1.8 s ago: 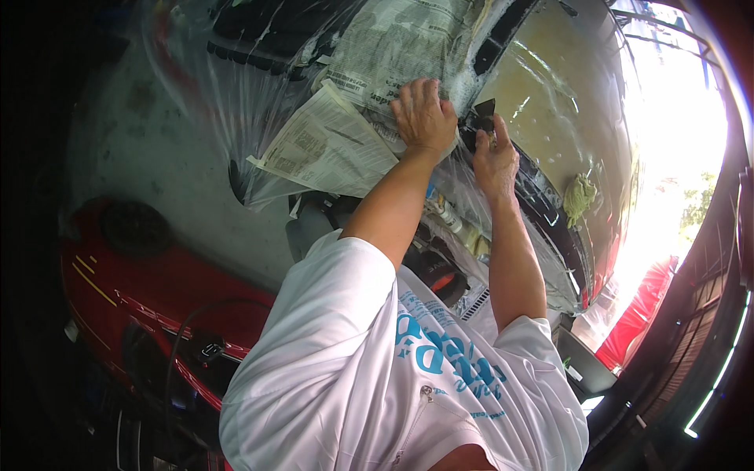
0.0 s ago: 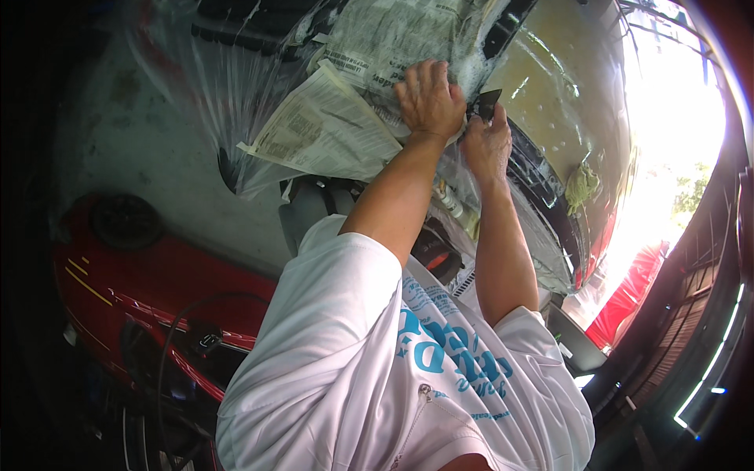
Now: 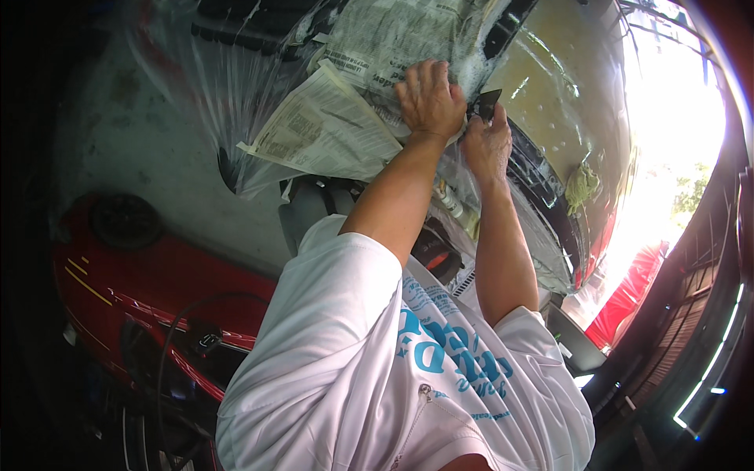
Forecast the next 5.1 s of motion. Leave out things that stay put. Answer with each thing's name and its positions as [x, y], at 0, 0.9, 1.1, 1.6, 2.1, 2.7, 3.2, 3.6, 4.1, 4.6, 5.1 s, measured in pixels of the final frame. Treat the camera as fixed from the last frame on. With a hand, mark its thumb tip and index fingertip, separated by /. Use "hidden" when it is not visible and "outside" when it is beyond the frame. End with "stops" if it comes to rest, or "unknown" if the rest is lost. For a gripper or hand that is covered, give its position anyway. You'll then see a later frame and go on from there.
scraper with yellow-tipped handle: [485, 115] [488, 96] [488, 109] [484, 109] [539, 127] [566, 99] [523, 67] [519, 69] [522, 82] [519, 78] [518, 75]
right hand: [477, 118]/[488, 105] [481, 103]/[495, 92] [481, 111]/[490, 99] [476, 110]/[486, 99] [552, 124]/[551, 106] [585, 92]/[561, 90] [529, 44]/[526, 49] [527, 45]/[522, 55] [543, 59]/[533, 68] [514, 51]/[515, 62] [516, 50]/[516, 61]

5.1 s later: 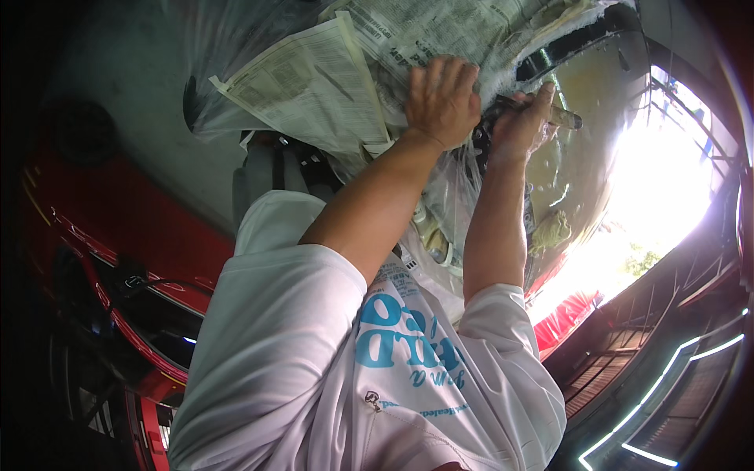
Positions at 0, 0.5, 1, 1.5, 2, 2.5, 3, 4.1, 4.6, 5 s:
scraper with yellow-tipped handle: [538, 111] [537, 116] [542, 152] [537, 127] [536, 110] [536, 105] [557, 127] [535, 102] [531, 91] [523, 94]
right hand: [549, 87]/[542, 96] [546, 94]/[541, 102] [565, 137]/[558, 140] [548, 106]/[540, 116] [530, 89]/[531, 95] [526, 85]/[526, 87] [560, 110]/[553, 109] [529, 80]/[526, 89] [530, 63]/[531, 97] [498, 80]/[502, 91]

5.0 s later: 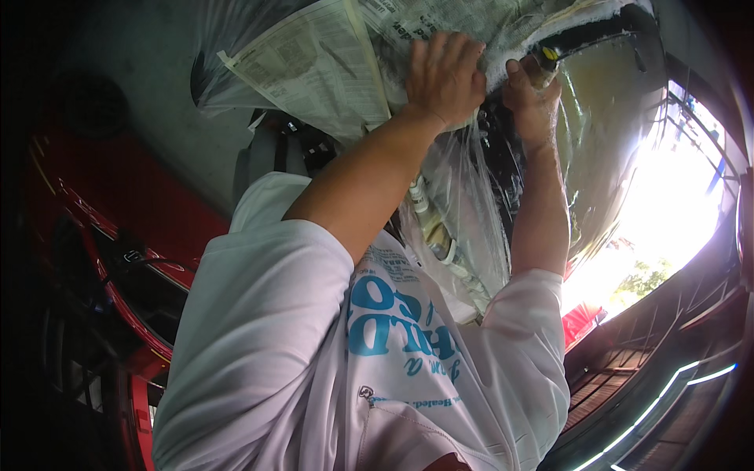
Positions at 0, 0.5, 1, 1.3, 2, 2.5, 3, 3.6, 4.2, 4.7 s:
scraper with yellow-tipped handle: [533, 78] [550, 90] [577, 164] [550, 279] [503, 302] [497, 307] [487, 281] [487, 230] [467, 197] [513, 134]
left hand: [474, 71]/[481, 47] [475, 71]/[484, 48] [469, 71]/[478, 49] [465, 58]/[473, 38] [504, 139]/[512, 115] [502, 125]/[506, 87] [496, 154]/[522, 123] [456, 192]/[458, 167] [463, 171]/[456, 169] [496, 65]/[482, 62]
right hand: [507, 62]/[511, 74] [542, 69]/[540, 74] [575, 141]/[570, 150] [586, 276]/[574, 275] [533, 308]/[519, 309] [526, 311]/[518, 309] [512, 288]/[508, 280] [502, 234]/[499, 224] [462, 198]/[469, 189] [512, 122]/[518, 123]

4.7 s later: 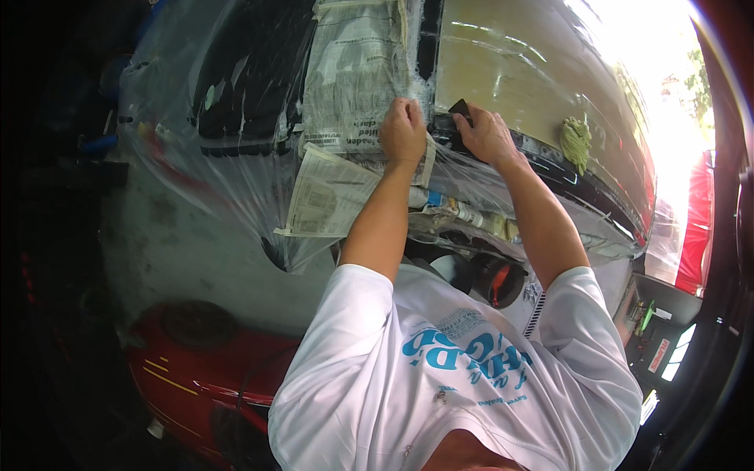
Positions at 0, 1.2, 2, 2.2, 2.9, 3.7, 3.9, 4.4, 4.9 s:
scraper with yellow-tipped handle: [470, 124] [498, 127] [477, 130] [497, 133] [487, 130] [525, 142] [508, 137] [547, 151] [520, 139]
right hand: [460, 119]/[467, 113] [486, 123]/[495, 122] [471, 124]/[476, 124] [491, 128]/[497, 127] [481, 125]/[487, 128] [515, 136]/[521, 138] [500, 132]/[507, 136] [535, 144]/[542, 149] [516, 132]/[522, 135]

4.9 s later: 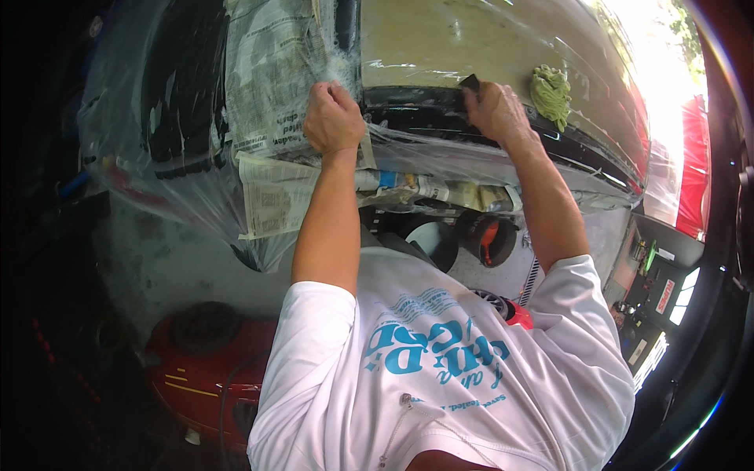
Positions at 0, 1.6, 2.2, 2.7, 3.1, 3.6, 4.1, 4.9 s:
scraper with yellow-tipped handle: [479, 97] [538, 135] [547, 234] [542, 242] [484, 203] [473, 170] [478, 204] [396, 182]
left hand: [338, 83]/[333, 88] [336, 84]/[331, 88] [429, 101]/[417, 90] [496, 145]/[489, 137] [328, 141]/[324, 147] [320, 165]/[319, 166] [351, 129]/[347, 131] [350, 175]/[347, 183]
right hand: [473, 90]/[482, 92] [521, 119]/[530, 125] [542, 209]/[537, 221] [542, 223]/[538, 226] [483, 193]/[481, 186] [469, 173]/[477, 146] [480, 202]/[477, 183] [414, 195]/[400, 180]

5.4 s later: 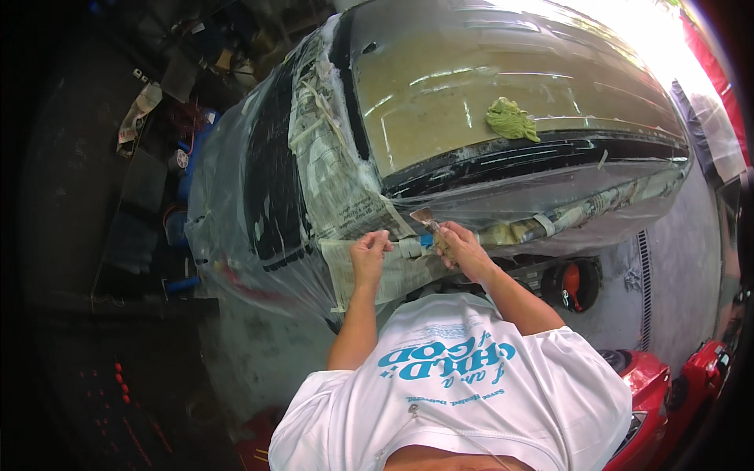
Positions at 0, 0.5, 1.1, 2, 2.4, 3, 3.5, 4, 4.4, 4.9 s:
scraper with yellow-tipped handle: [435, 230] [434, 234] [446, 220] [416, 235] [373, 230] [324, 247] [307, 301] [317, 266] [340, 239] [452, 184]
green rag: [510, 120] [510, 120] [510, 120] [510, 120] [510, 120] [510, 120] [452, 151] [490, 136] [545, 125] [541, 126]
left hand: [385, 232]/[387, 235] [404, 229]/[405, 229] [394, 220]/[400, 227] [414, 219]/[417, 234] [364, 216]/[369, 227] [313, 239]/[322, 244] [296, 292]/[306, 297] [304, 259]/[313, 266] [330, 230]/[339, 237] [438, 173]/[436, 192]
right hand: [440, 231]/[432, 233] [443, 241]/[435, 230] [447, 225]/[449, 224] [423, 248]/[421, 229] [412, 227]/[403, 204] [479, 156]/[480, 141] [425, 158]/[431, 147] [476, 145]/[478, 127] [530, 131]/[533, 113] [456, 199]/[455, 191]

